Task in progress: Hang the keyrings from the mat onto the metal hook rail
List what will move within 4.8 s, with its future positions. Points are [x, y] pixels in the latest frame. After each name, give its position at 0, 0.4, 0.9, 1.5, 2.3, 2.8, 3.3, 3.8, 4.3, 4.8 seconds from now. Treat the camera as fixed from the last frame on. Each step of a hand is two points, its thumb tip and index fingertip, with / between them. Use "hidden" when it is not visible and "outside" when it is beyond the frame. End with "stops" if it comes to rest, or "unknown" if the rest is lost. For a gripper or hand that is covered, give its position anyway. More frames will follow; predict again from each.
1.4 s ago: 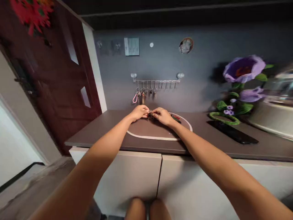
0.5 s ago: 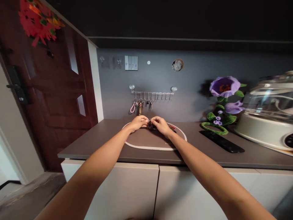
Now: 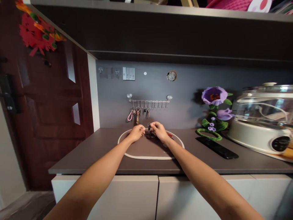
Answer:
small keyring with black-headed key: [150, 129] [152, 118] [153, 111] stops
keyring with brown leather strap: [150, 135] [150, 135] [150, 135] [150, 135] [150, 135] [150, 135] [150, 135] [150, 134] [151, 132] [148, 129]
left hand: [145, 129]/[145, 131] [145, 130]/[145, 133] [145, 130]/[145, 133] [145, 130]/[145, 132] [145, 130]/[145, 132] [146, 131]/[146, 133] [148, 133]/[148, 132] [152, 138]/[147, 138] [147, 130]/[146, 132] [143, 122]/[145, 123]
right hand: [151, 124]/[151, 126] [153, 114]/[153, 115] [155, 106]/[154, 107] [154, 108]/[153, 109] [154, 113]/[153, 112] [155, 117]/[155, 115] [156, 127]/[154, 124] [157, 130]/[154, 128] stops

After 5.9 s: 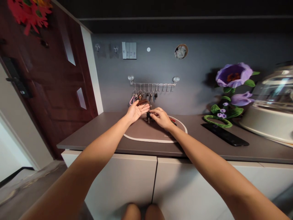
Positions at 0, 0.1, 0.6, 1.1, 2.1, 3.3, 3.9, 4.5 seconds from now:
keyring with brown leather strap: [146, 107] [146, 107] [147, 110] [155, 109] [162, 108] [160, 97] [160, 99] [157, 100]
left hand: [139, 100]/[147, 102] [139, 101]/[147, 102] [136, 101]/[143, 102] [145, 109]/[147, 113] [151, 114]/[152, 115] [148, 113]/[149, 116] [146, 113]/[149, 114] [148, 117]/[150, 117]
right hand: [151, 114]/[149, 112] [150, 115]/[148, 112] [153, 111]/[152, 111] [162, 104]/[161, 106] [165, 99]/[165, 102] [162, 89]/[162, 91] [162, 93]/[161, 94] [158, 109]/[157, 107]

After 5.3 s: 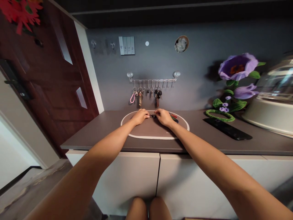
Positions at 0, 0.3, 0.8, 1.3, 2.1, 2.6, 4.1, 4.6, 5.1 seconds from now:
keyring with metal clip and silver keys: [152, 116] [151, 116] [150, 113] [149, 112] [152, 113] [158, 109] [165, 91] [164, 93] [164, 95]
left hand: [149, 116]/[150, 117] [148, 110]/[148, 113] [143, 103]/[144, 106] [142, 101]/[143, 104] [141, 103]/[143, 105] [151, 113]/[151, 114] [152, 111]/[153, 114] stops
right hand: [157, 114]/[154, 113] [157, 114]/[154, 114] [154, 115]/[152, 115] [151, 114]/[150, 114] [156, 107]/[155, 109] [160, 102]/[160, 105] [168, 84]/[167, 87] [166, 86]/[165, 89] [166, 89]/[165, 91]

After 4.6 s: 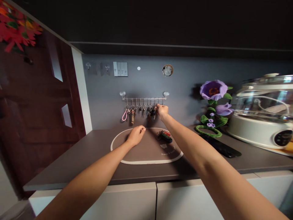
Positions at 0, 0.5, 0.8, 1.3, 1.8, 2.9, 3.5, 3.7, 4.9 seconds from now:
left hand: [144, 129]/[146, 132] [145, 130]/[146, 133] [145, 132]/[146, 132] [148, 134]/[148, 133] [161, 133]/[161, 132] [167, 139]/[163, 138] [163, 136]/[160, 130] [160, 131]/[159, 126] [156, 127]/[158, 122]
right hand: [157, 104]/[156, 107] [156, 107]/[156, 108] [157, 110]/[157, 108] [162, 118]/[161, 115] [171, 129]/[169, 127] [171, 129]/[169, 128] [169, 128]/[167, 127] [168, 127]/[166, 126] [166, 128]/[166, 129]

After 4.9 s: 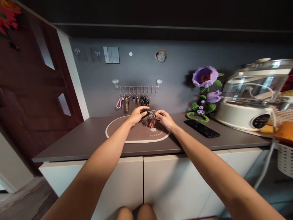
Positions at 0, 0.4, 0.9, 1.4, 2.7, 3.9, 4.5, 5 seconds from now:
large key bunch with dark green fob: [150, 118] [154, 118] [156, 110] [154, 100] stops
small keyring with red tag: [152, 125] [152, 125] [152, 125] [152, 125] [152, 125] [155, 118] stops
left hand: [147, 113]/[150, 108] [150, 117]/[151, 111] [148, 110]/[147, 109] [143, 108]/[144, 109] [143, 109]/[144, 109] [149, 119]/[150, 119] stops
right hand: [155, 113]/[156, 114] [157, 109]/[158, 111] [159, 99]/[160, 102] [155, 90]/[156, 94] [156, 95]/[154, 96] [155, 118]/[153, 117] [155, 118]/[153, 119] [154, 116]/[153, 116]

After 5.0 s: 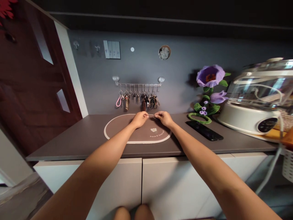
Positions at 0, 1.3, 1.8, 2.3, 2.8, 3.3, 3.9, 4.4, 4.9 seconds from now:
large key bunch with dark green fob: [154, 101] [154, 101] [154, 101] [154, 101] [154, 101] [154, 101] [154, 101] [148, 101] [147, 98]
small keyring with red tag: [156, 116] hidden [162, 95] [159, 98] [159, 98] [159, 98] [159, 98] [153, 98] [151, 97]
keyring with pink loop strap: [119, 102] [119, 102] [119, 102] [119, 102] [119, 102] [119, 102] [119, 99] [128, 101] [132, 99]
keyring with tan fob: [126, 103] [126, 103] [126, 103] [126, 103] [126, 103] [126, 103] [126, 103] [133, 101] [136, 100]
left hand: [148, 117]/[149, 117] [148, 115]/[148, 118] [148, 115]/[149, 118] [147, 112]/[146, 107] [131, 129]/[121, 107] [130, 131]/[118, 110] [125, 101]/[118, 95] [129, 91]/[130, 94] [127, 89]/[132, 93]

